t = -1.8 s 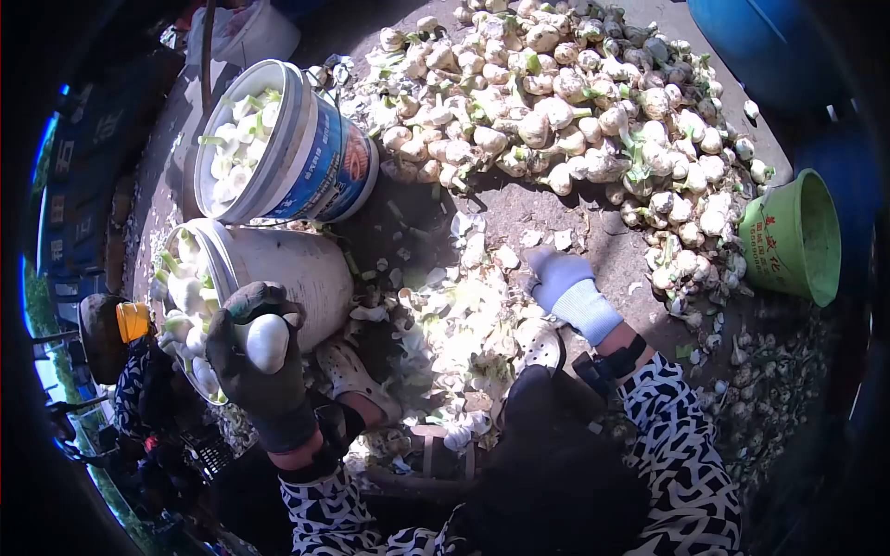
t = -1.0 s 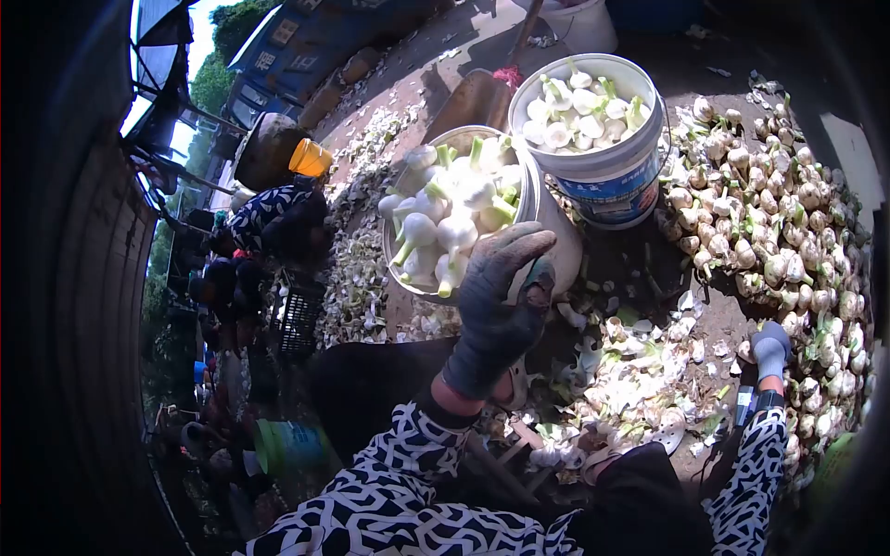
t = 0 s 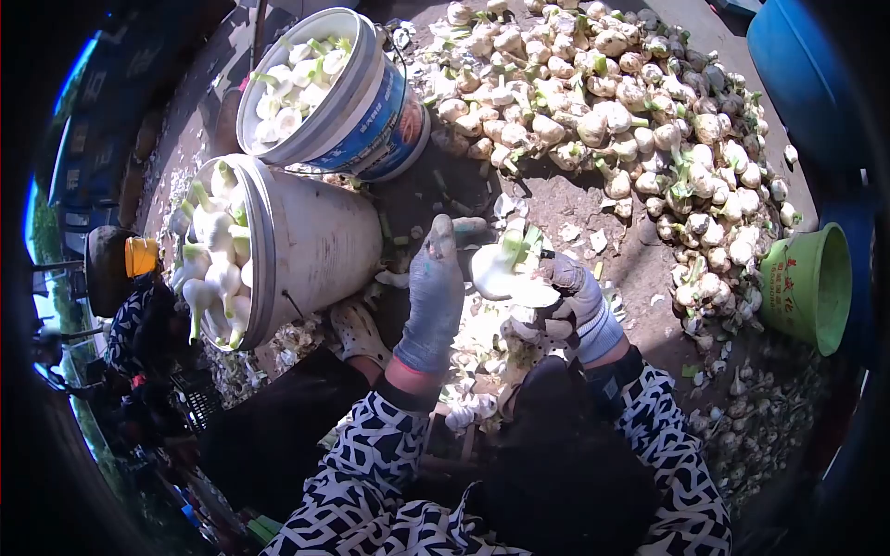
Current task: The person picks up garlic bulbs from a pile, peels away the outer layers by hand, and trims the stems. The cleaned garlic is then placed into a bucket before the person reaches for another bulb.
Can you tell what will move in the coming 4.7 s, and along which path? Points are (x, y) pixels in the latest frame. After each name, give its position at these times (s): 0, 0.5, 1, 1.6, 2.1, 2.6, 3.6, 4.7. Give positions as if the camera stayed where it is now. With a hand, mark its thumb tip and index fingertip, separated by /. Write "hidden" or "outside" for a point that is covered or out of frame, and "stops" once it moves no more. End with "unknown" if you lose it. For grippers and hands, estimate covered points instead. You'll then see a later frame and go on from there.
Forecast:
garlic bulb: (496, 270) (468, 283) (467, 276) (482, 305) (437, 262) (234, 272) hidden hidden
garlic bulb: hidden hidden hidden hidden hidden hidden (463, 272) (473, 307)
left hand: (459, 226)/(484, 224) (458, 239)/(492, 239) (494, 269)/(504, 239) (505, 284)/(514, 254) (405, 238)/(438, 216) (210, 274)/(197, 238) (441, 280)/(464, 247) (477, 301)/(473, 270)
right hand: (534, 281)/(512, 273) (586, 300)/(575, 298) (495, 291)/(515, 282) (522, 296)/(521, 290) (506, 338)/(515, 321) (587, 230)/(588, 211) (508, 263)/(503, 265) (543, 356)/(532, 348)

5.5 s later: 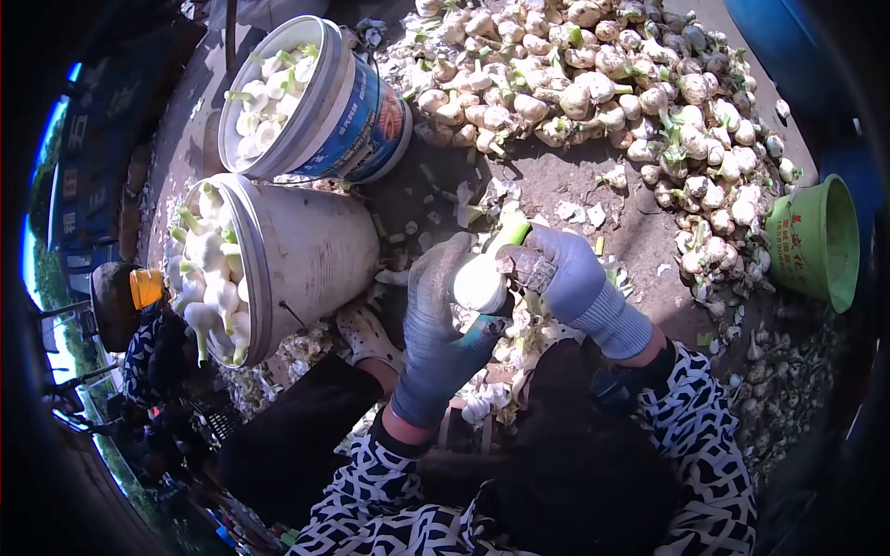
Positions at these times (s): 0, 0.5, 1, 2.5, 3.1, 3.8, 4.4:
garlic bulb: (480, 282) (469, 270) (469, 295) (427, 264) (175, 277) hidden hidden
garlic bulb: hidden hidden hidden hidden hidden (495, 246) (460, 270)
left hand: (505, 304)/(459, 238) (438, 236)/(459, 234) (499, 283)/(489, 247) (391, 233)/(426, 219) (176, 261)/(137, 253) (525, 281)/(477, 211) (450, 248)/(452, 212)
right hand: (503, 257)/(497, 254) (498, 284)/(489, 274) (575, 257)/(543, 256) (510, 305)/(489, 307) (561, 92)/(561, 87) (523, 232)/(517, 198) (496, 297)/(492, 299)

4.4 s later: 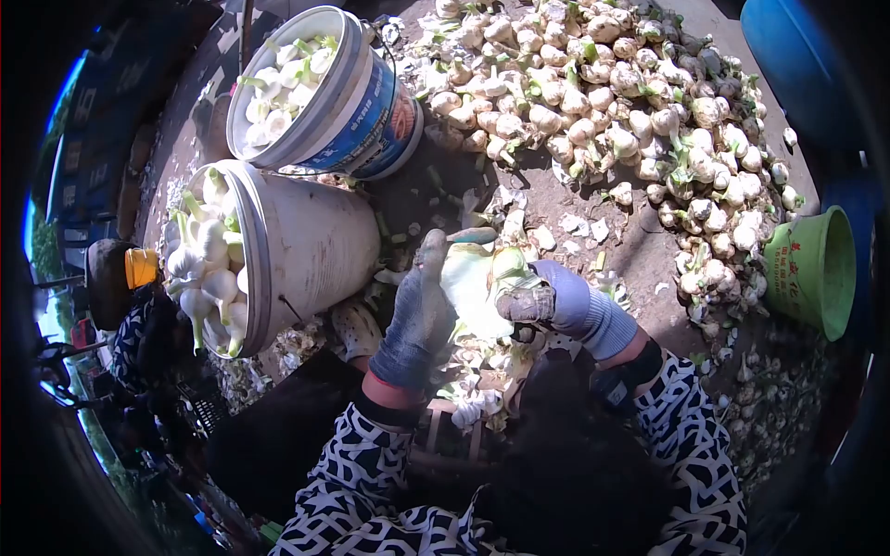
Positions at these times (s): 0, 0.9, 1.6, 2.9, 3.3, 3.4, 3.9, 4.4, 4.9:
garlic bulb: (470, 278) (406, 266) (438, 287) (391, 256) (177, 285) (194, 282) (221, 269) stops
garlic bulb: hidden hidden hidden hidden hidden hidden (535, 231) (450, 292) (451, 304)
left hand: (462, 256)/(464, 219) (385, 230)/(416, 209) (434, 272)/(458, 238) (345, 236)/(391, 208) (158, 278)/(150, 260) (161, 284)/(157, 268) (389, 315)/(342, 272) (433, 275)/(465, 248) (449, 286)/(456, 267)
right hand: (503, 307)/(498, 309) (571, 367)/(541, 326) (518, 286)/(520, 298) (472, 334)/(465, 335) (621, 150)/(617, 134) (620, 147)/(618, 134) (547, 203)/(550, 204) (497, 281)/(480, 275) (479, 318)/(473, 313)

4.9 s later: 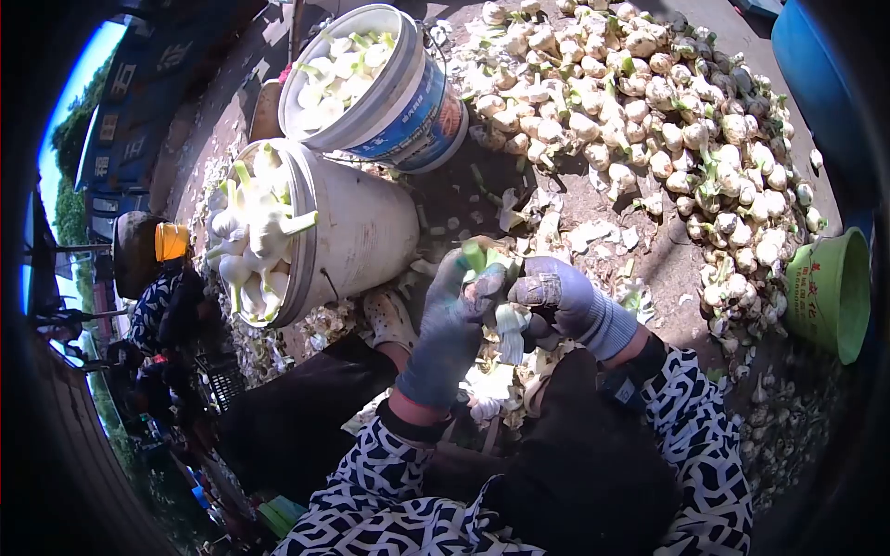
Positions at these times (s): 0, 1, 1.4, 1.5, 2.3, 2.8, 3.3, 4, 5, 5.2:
garlic bulb: (489, 282) (459, 252) (473, 253) (473, 248) (212, 286) hidden hidden hidden hidden hidden
garlic bulb: hidden hidden hidden hidden hidden (528, 240) (512, 271) (505, 260) (501, 296) (466, 257)
left hand: (490, 263)/(497, 249) (433, 224)/(468, 209) (446, 227)/(478, 211) (444, 221)/(479, 205) (205, 286)/(196, 270) (508, 298)/(469, 230) (529, 284)/(519, 258) (516, 278)/(497, 225) (527, 282)/(534, 250) (444, 222)/(475, 187)
right hand: (514, 298)/(508, 295) (507, 327)/(498, 310) (501, 302)/(515, 278) (499, 273)/(504, 276) (626, 190)/(610, 173) (543, 224)/(544, 226) (565, 262)/(554, 245) (537, 257)/(533, 250) (600, 297)/(575, 292) (657, 376)/(617, 368)

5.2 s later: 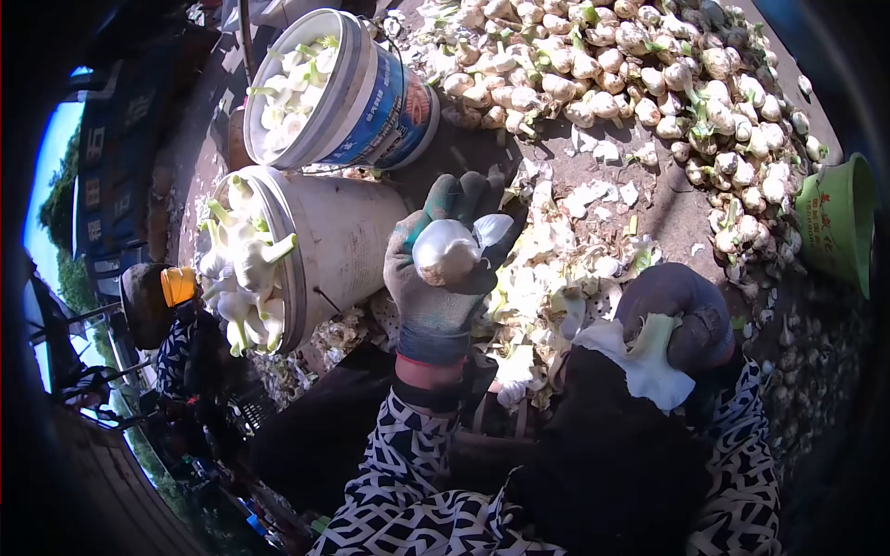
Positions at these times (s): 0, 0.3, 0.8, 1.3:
garlic bulb: (446, 253) (447, 249) (453, 225) (473, 235)
left hand: (415, 220)/(443, 176) (412, 221)/(446, 180) (427, 217)/(446, 189) (477, 224)/(473, 202)
right hand: (674, 357)/(628, 351) (514, 301)/(525, 240) (548, 211)/(531, 204) (520, 222)/(524, 199)

